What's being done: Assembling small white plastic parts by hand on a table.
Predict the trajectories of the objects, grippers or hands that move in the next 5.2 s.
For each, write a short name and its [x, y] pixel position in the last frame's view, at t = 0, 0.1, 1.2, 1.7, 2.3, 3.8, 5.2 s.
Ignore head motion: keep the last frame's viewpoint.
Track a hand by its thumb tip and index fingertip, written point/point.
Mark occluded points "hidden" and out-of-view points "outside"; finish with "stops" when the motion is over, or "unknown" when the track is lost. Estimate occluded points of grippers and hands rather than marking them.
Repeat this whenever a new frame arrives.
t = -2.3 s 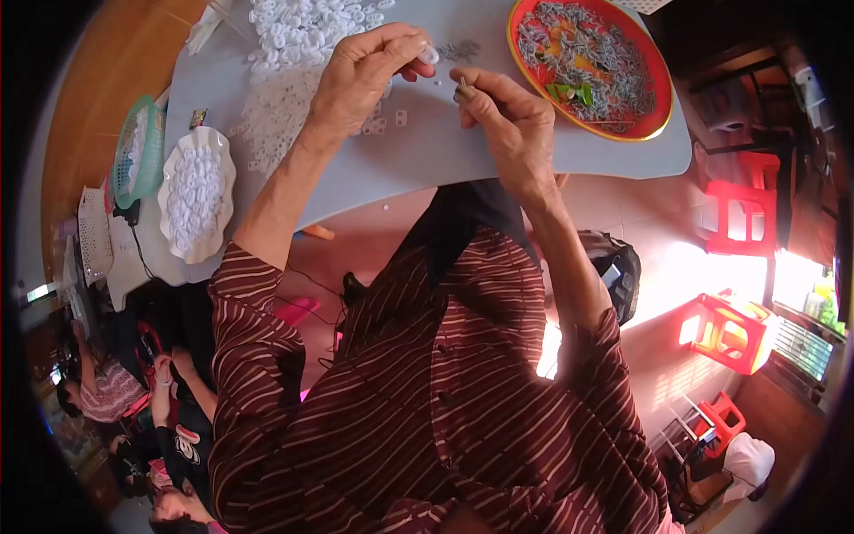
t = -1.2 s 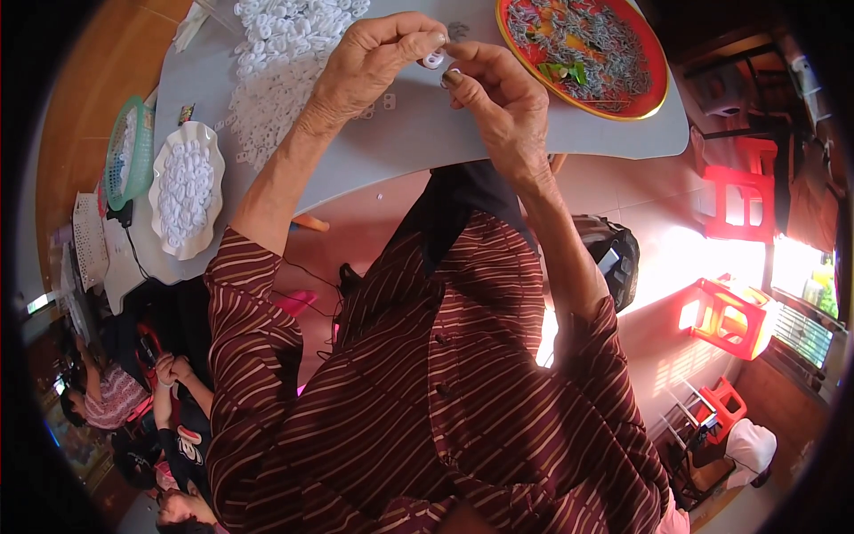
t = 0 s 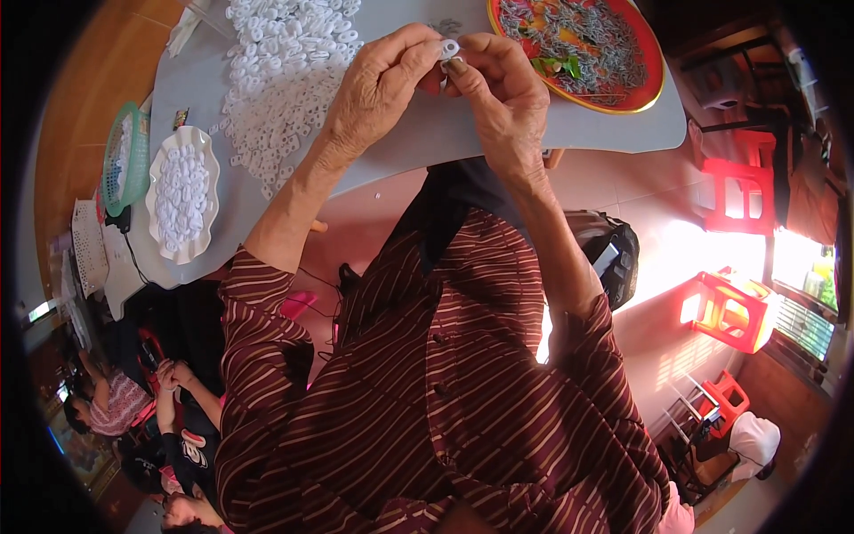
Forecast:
white oval plastic shell: [448, 48] [444, 46] hidden [440, 84] [441, 82] [447, 66] [437, 58]
flat white plastic plate with holes: [447, 72] [444, 73] hidden [440, 89] [441, 86] hidden hidden
left hand: [437, 43]/[437, 52] [434, 42]/[435, 50] [428, 63]/[429, 59] [429, 70]/[427, 81] [429, 68]/[429, 82] [433, 61]/[438, 72] [425, 57]/[428, 58]
right hand: [456, 65]/[465, 44] [456, 66]/[465, 45] [427, 89]/[443, 65] [426, 99]/[445, 81] [425, 97]/[445, 81] [445, 82]/[449, 59] [439, 77]/[437, 79]

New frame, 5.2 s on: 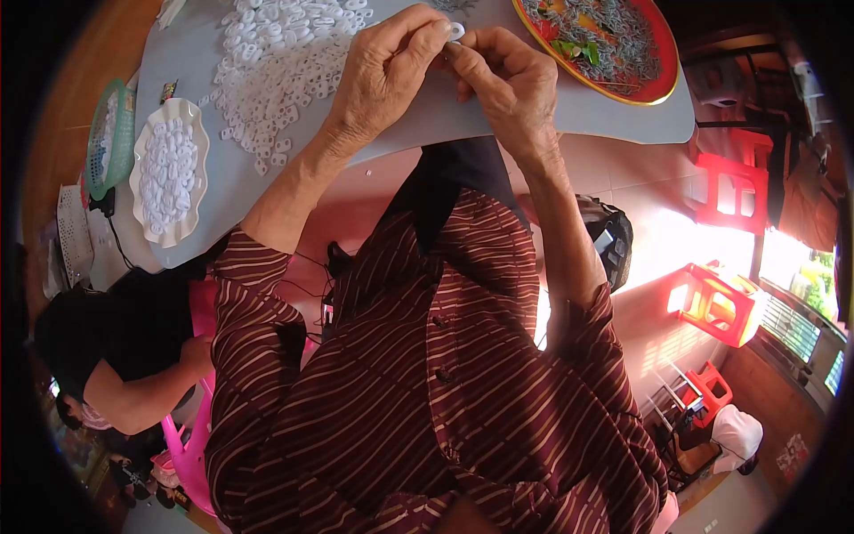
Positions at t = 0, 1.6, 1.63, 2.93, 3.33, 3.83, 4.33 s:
white oval plastic shell: [455, 31] [458, 30] [457, 31] [459, 49] [457, 51] [460, 61] hidden
left hand: [443, 28]/[444, 30] [436, 28]/[435, 30] [434, 28]/[434, 29] [452, 37]/[447, 39] [448, 40]/[447, 37] [449, 50]/[448, 43] [449, 49]/[450, 47]
right hand: [456, 50]/[453, 53] [468, 44]/[476, 21] [466, 46]/[475, 22] [444, 70]/[461, 43] [440, 74]/[460, 49] [444, 77]/[466, 58] [447, 74]/[468, 58]

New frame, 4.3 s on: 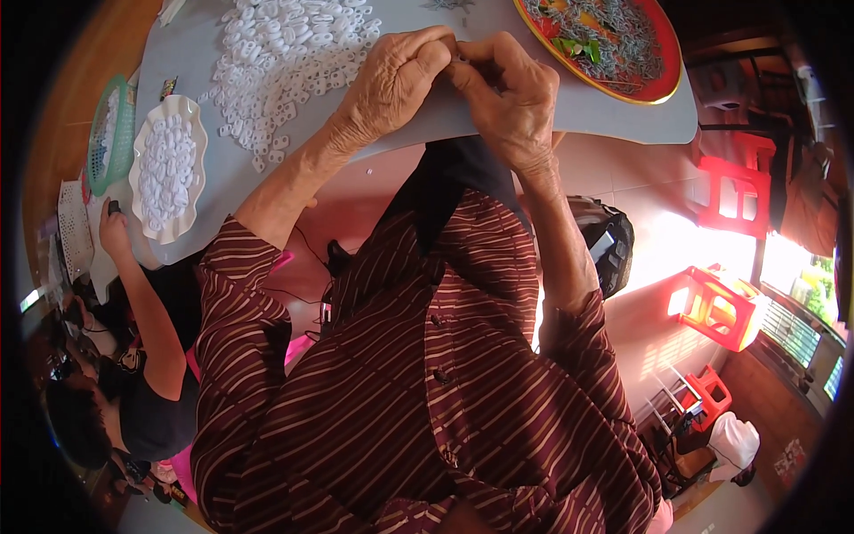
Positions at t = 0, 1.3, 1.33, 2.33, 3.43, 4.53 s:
flat white plastic plate with holes: hidden hidden hidden [415, 23] [411, 24] [395, 20]
left hand: [446, 46]/[448, 45] [410, 27]/[433, 46] [411, 25]/[435, 45] [395, 18]/[409, 23] [400, 27]/[415, 32] [377, 21]/[393, 20]
right hand: [444, 71]/[465, 55] outside outside [413, 9]/[420, 20] [422, 18]/[420, 19] outside

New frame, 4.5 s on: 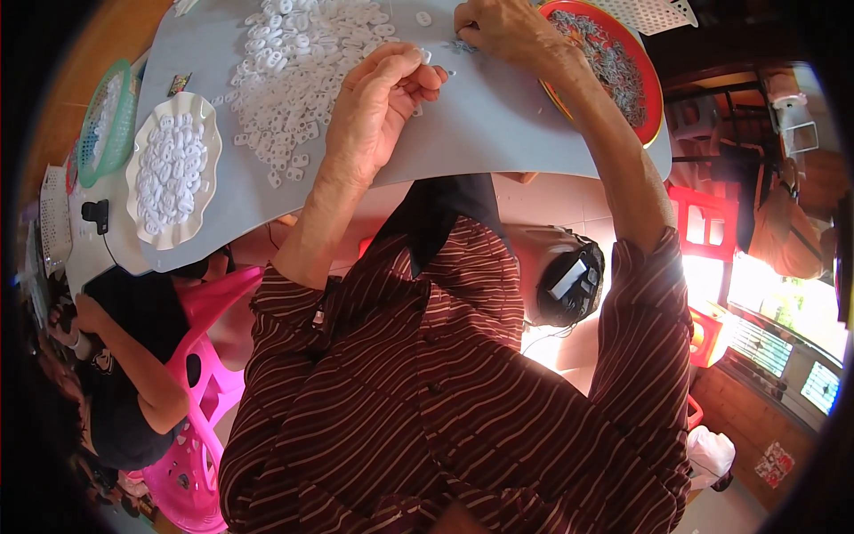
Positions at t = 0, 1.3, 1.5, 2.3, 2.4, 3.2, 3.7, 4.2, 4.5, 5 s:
white oval plastic shell: [423, 19] [423, 19] [423, 19] [423, 19] [423, 19] [423, 19] [425, 15] [469, 55] [474, 67] [470, 74]
flat white plastic plate with holes: [426, 56] [469, 89] [469, 90] [469, 95] [467, 95] [471, 86] [468, 86] [485, 85] [477, 87] [470, 91]
left hand: [410, 54]/[423, 55] [462, 86]/[467, 93] [463, 89]/[466, 94] [462, 94]/[467, 97] [463, 96]/[467, 96] [447, 76]/[449, 74] [418, 17]/[412, 18] [462, 46]/[469, 56] [472, 61]/[478, 64] [471, 66]/[467, 66]
right hand: [466, 26]/[472, 25] [480, 79]/[478, 65] [480, 81]/[476, 75] [483, 81]/[475, 89] [479, 85]/[471, 94] [476, 88]/[473, 83] [473, 89]/[470, 87] [489, 82]/[487, 67] [484, 88]/[489, 64] [478, 95]/[484, 65]

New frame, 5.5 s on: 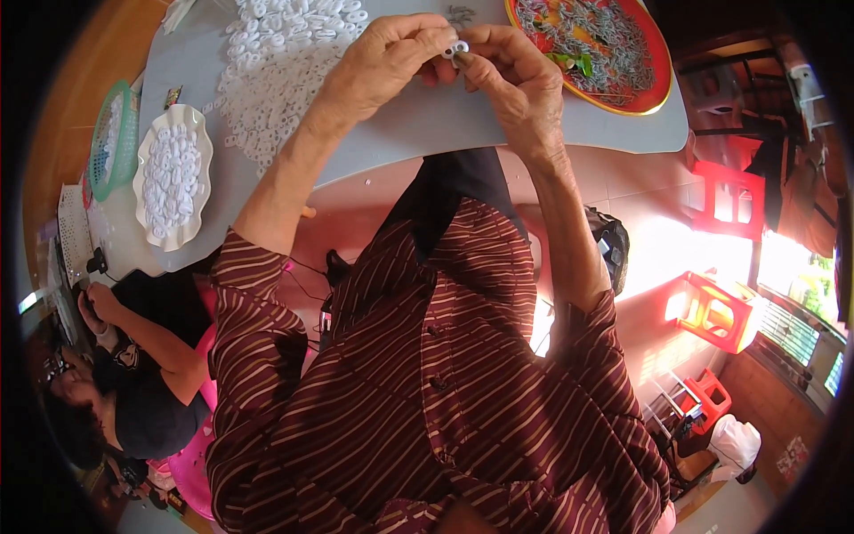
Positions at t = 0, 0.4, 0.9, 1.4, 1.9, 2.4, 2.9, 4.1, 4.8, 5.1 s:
left hand: [456, 42]/[461, 55] [447, 47]/[445, 62] [447, 38]/[444, 50] [447, 37]/[448, 46] [452, 45]/[450, 56] [450, 43]/[443, 63] [453, 53]/[445, 63] [450, 54]/[449, 67] [360, 10]/[384, 19] [335, 12]/[359, 20]
right hand: [462, 59]/[464, 38] [463, 59]/[465, 37] [460, 64]/[465, 35] [458, 66]/[468, 34] [459, 67]/[470, 36] [442, 78]/[452, 44] [448, 76]/[457, 55] [466, 64]/[461, 57] outside outside

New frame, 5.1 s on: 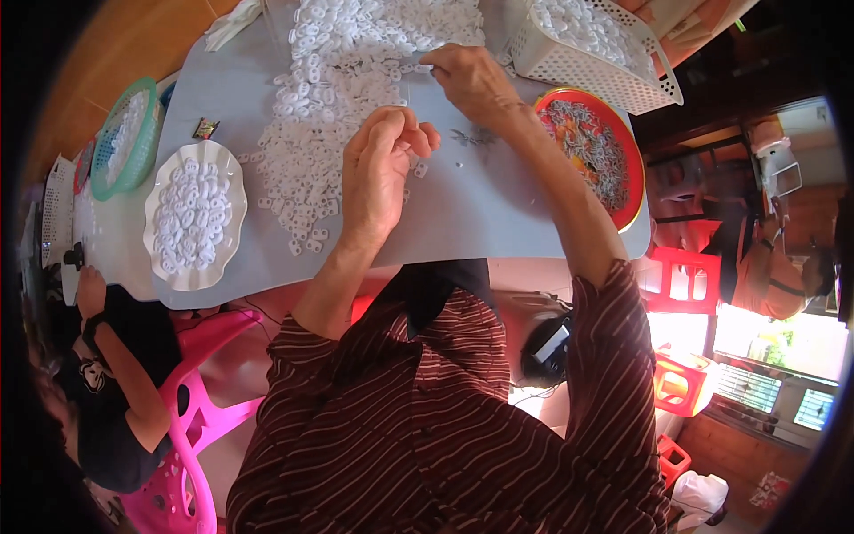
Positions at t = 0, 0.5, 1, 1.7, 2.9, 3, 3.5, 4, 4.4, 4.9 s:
white oval plastic shell: [422, 68] [402, 69] [422, 91] stops
flat white plastic plate with holes: hidden hidden hidden [434, 132] [420, 139] [420, 140] [428, 150] [456, 177] stops
left hand: [392, 116]/[410, 129] [395, 118]/[413, 136] [397, 115]/[414, 127] [430, 130]/[427, 133] [408, 140]/[417, 140] [408, 140]/[418, 141] [423, 144]/[429, 150] [451, 171]/[447, 175] stops
right hand: [436, 66]/[426, 58] [410, 70]/[407, 67] [422, 75]/[416, 81] [457, 111]/[442, 109] [464, 118]/[461, 112] [462, 121]/[459, 115] [460, 126]/[458, 117] [471, 165]/[464, 157] [467, 168]/[463, 149] [465, 169]/[459, 166]

